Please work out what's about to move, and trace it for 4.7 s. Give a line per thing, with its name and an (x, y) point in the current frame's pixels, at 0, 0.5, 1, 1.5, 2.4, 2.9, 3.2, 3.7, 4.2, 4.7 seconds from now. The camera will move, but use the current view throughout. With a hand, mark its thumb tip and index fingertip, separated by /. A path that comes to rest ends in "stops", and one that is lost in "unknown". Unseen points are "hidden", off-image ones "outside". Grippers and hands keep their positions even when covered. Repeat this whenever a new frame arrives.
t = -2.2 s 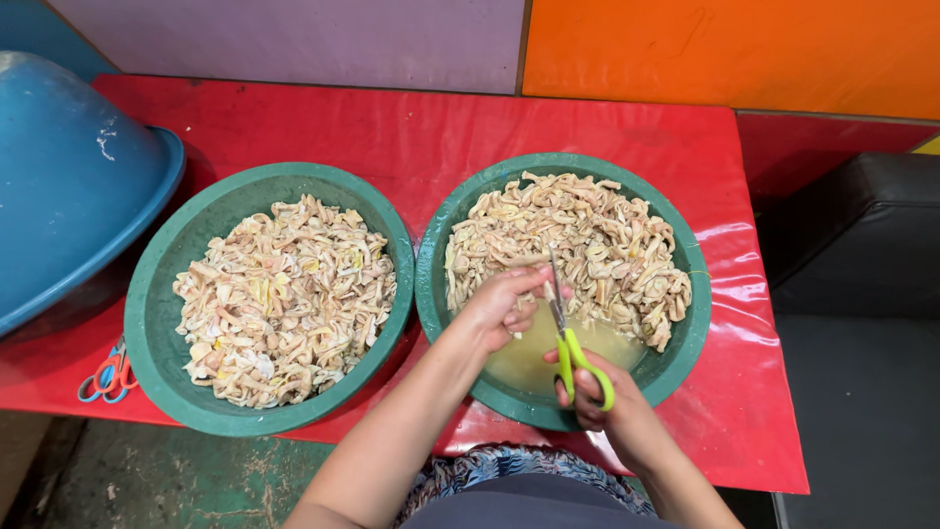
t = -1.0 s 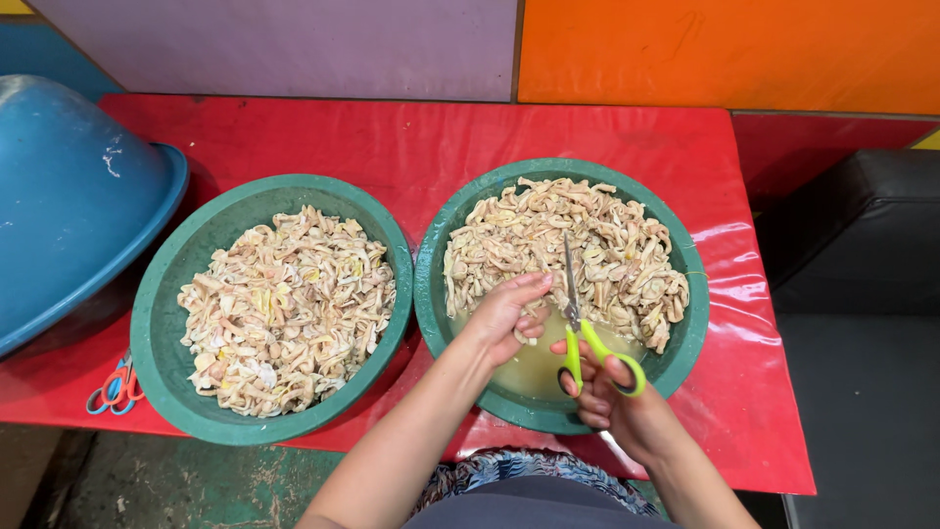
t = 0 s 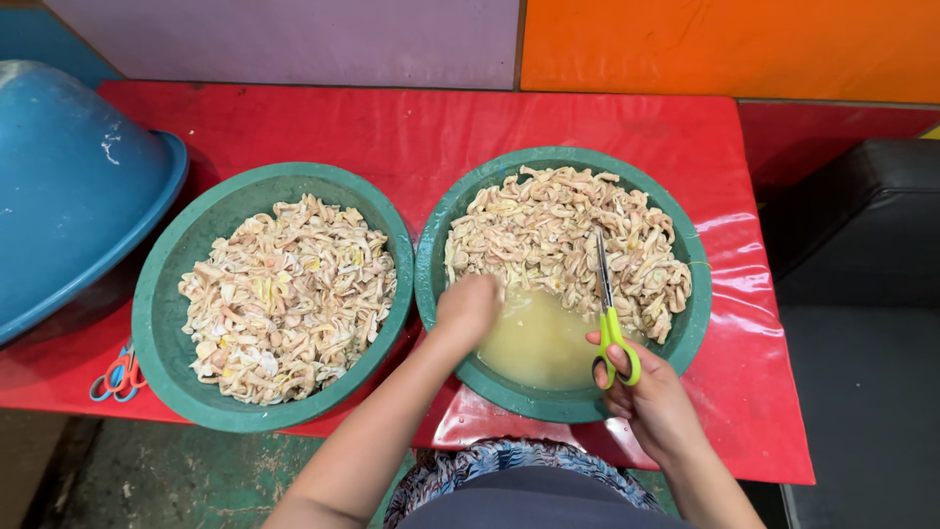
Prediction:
lime-green handled scissors: (608, 313) (616, 317) (615, 317) (580, 344) (560, 330) (577, 325) (621, 329) (655, 325) (632, 337) (573, 338)
pale strip of raw intestine: (534, 300) (520, 319) (557, 355) (537, 283) (524, 284) (546, 286) (562, 272) (603, 293) (567, 286) (524, 280)
left hand: (496, 296)/(490, 299) (542, 293)/(547, 299) (550, 372)/(546, 366) (531, 272)/(530, 265) (524, 256)/(542, 257) (546, 256)/(556, 263) (557, 247)/(562, 251) (598, 271)/(600, 267) (562, 260)/(565, 263) (527, 264)/(534, 259)
right hand: (615, 349)/(592, 340) (621, 354)/(598, 341) (618, 354)/(594, 341) (592, 386)/(563, 373) (592, 365)/(543, 357) (601, 364)/(559, 351) (649, 373)/(604, 361) (681, 362)/(645, 357) (666, 379)/(618, 371) (609, 376)/(555, 367)

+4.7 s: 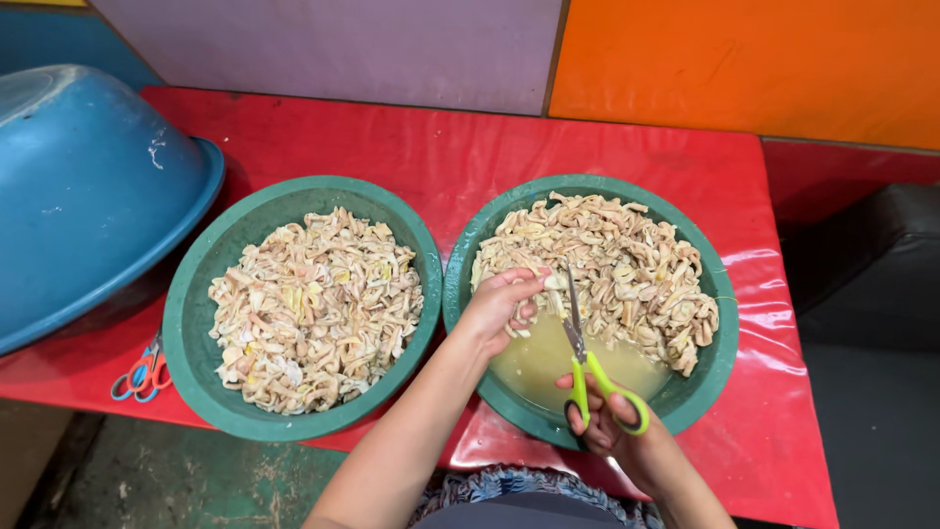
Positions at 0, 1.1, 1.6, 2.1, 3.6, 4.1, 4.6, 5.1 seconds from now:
lime-green handled scissors: (582, 357) (567, 343) (581, 358) (560, 372) (620, 370) (618, 371) (611, 368) (578, 370)
pale strip of raw intestine: (536, 297) (541, 310) (541, 300) (525, 297) (554, 325) (553, 372) (546, 334) (538, 296)
left hand: (541, 281)/(547, 277) (547, 298)/(558, 302) (539, 290)/(534, 293) (534, 278)/(532, 281) (558, 329)/(557, 332) (562, 354)/(552, 360) (552, 313)/(553, 312) (543, 289)/(551, 290)
right hand: (615, 397)/(561, 384) (584, 381)/(551, 371) (590, 399)/(563, 391) (558, 431)/(554, 410) (630, 398)/(594, 396) (624, 398)/(591, 394) (607, 401)/(583, 395) (583, 415)/(557, 400)

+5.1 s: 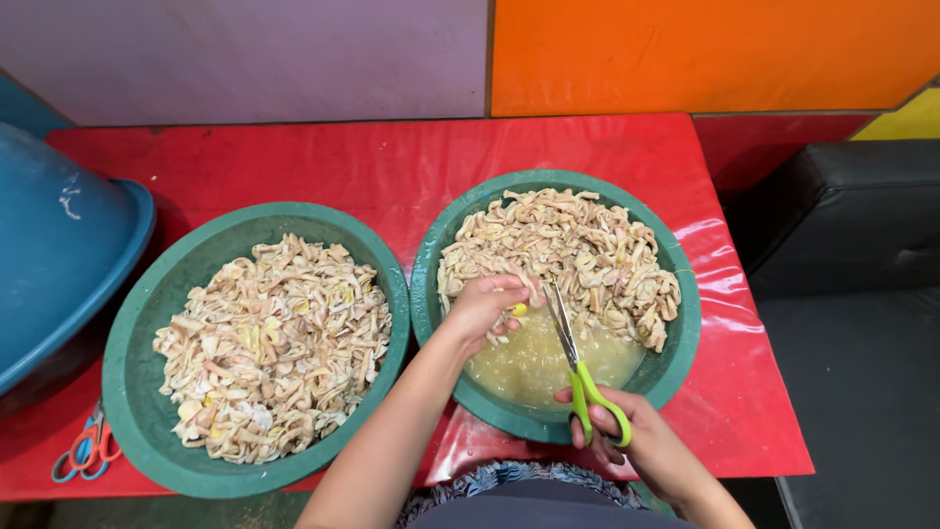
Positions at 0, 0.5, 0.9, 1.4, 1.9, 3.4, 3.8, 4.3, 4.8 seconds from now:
lime-green handled scissors: (577, 366) (569, 373) (576, 377) (571, 374) (566, 347) (553, 330) (579, 331) (611, 334) (612, 333)
pale strip of raw intestine: (521, 300) (513, 298) (517, 297) (509, 292) (523, 310) (511, 296) (530, 316) (547, 357) (531, 304)
left hand: (525, 292)/(533, 291) (514, 283)/(510, 284) (514, 282)/(512, 284) (518, 280)/(517, 270) (542, 305)/(541, 280) (516, 260)/(524, 272) (531, 320)/(530, 316) (560, 342)/(545, 347) (516, 303)/(530, 303)
right hand: (592, 410)/(561, 399) (595, 414)/(555, 407) (601, 417)/(564, 406) (599, 416)/(559, 411) (604, 380)/(547, 378) (564, 373)/(546, 365) (589, 367)/(569, 366) (616, 374)/(594, 365) (616, 373)/(595, 363)

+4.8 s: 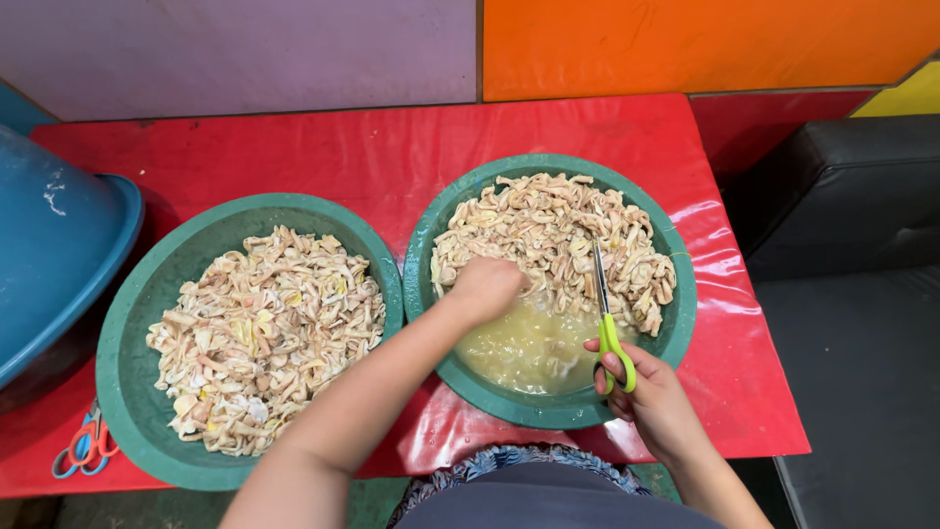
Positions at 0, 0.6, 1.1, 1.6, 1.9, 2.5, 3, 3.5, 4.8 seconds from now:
lime-green handled scissors: (605, 317) (578, 332) (570, 338) (583, 335) (569, 348) (568, 340) (564, 327) (558, 332) (555, 314)
pale strip of raw intestine: (526, 289) (505, 285) (503, 286) (506, 291) (502, 282) (513, 285) stops
left hand: (510, 289)/(525, 289) (516, 270)/(515, 278) (504, 279)/(508, 271) (517, 267)/(522, 266) (511, 258)/(515, 248) (524, 267)/(526, 253) (511, 256)/(518, 256) (507, 246)/(519, 247) (511, 251)/(527, 259)
right hand: (609, 358)/(588, 348) (590, 370)/(564, 367) (590, 381)/(560, 372) (640, 355)/(573, 376) (607, 381)/(555, 386) (607, 374)/(553, 379) (602, 363)/(549, 362) (593, 372)/(544, 362) (556, 366)/(550, 350)

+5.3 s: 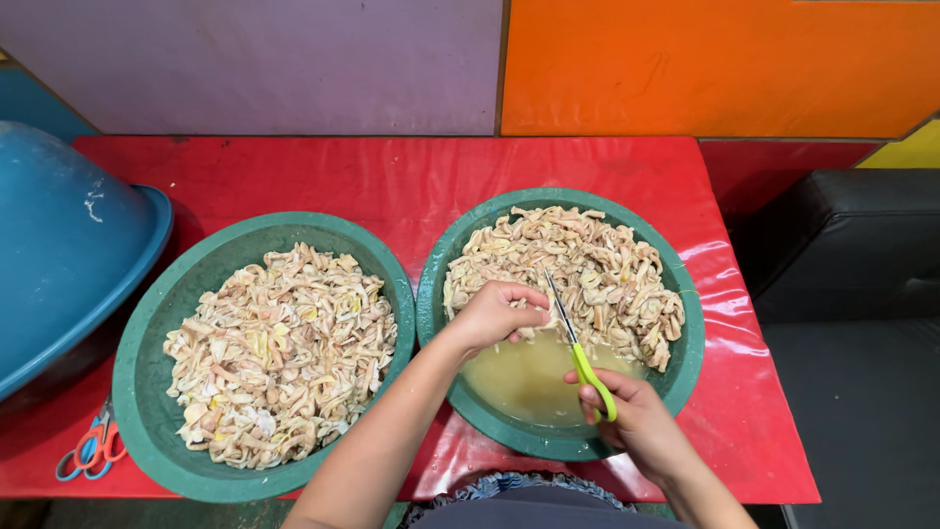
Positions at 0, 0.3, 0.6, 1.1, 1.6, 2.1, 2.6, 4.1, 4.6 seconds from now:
lime-green handled scissors: (574, 347) (614, 341) (617, 344) (627, 340) (621, 336) (614, 342) (618, 347) (561, 386) (564, 350)
pale strip of raw intestine: (538, 314) (544, 352) (551, 387) hidden hidden hidden hidden hidden hidden
left hand: (546, 320)/(548, 313) (504, 325)/(502, 323) (558, 386)/(556, 385) (506, 307)/(494, 310) (324, 331)/(300, 296) (323, 316)/(289, 294) (491, 296)/(491, 297) (519, 295)/(518, 284) (523, 277)/(535, 280)
right hand: (585, 392)/(569, 382) (610, 384)/(599, 373) (612, 385)/(599, 372) (622, 380)/(608, 369) (617, 375)/(603, 364) (609, 382)/(598, 369) (607, 388)/(600, 375) (603, 436)/(550, 426) (599, 394)/(548, 385)

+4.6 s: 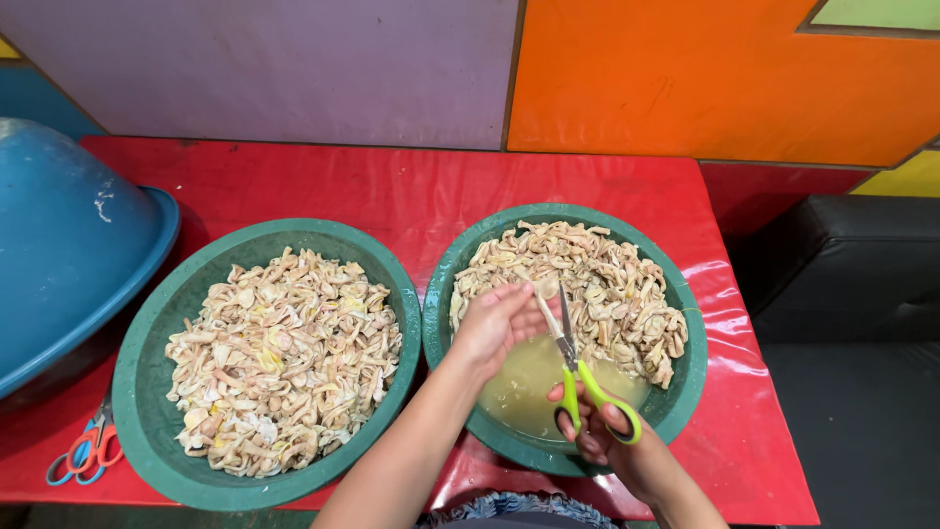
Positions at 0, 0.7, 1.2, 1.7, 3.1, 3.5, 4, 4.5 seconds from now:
lime-green handled scissors: (573, 363) (565, 357) (576, 366) (582, 383) (633, 355) (638, 357) (636, 360) (617, 381)
pale strip of raw intestine: (542, 298) (536, 291) (539, 300) (540, 301) (535, 357) (545, 347) (548, 338) (552, 329)
left hand: (532, 289)/(542, 292) (526, 284)/(545, 297) (541, 321)/(543, 320) (541, 306)/(538, 324) (519, 349)/(515, 350) (548, 329)/(541, 341) (547, 374)/(553, 377) (556, 317)/(562, 325)
right hand: (610, 407)/(555, 397) (567, 407)/(555, 393) (586, 412)/(567, 399) (603, 427)/(570, 420) (628, 394)/(609, 383) (632, 395)/(613, 383) (632, 396)/(611, 386) (630, 421)/(601, 415)

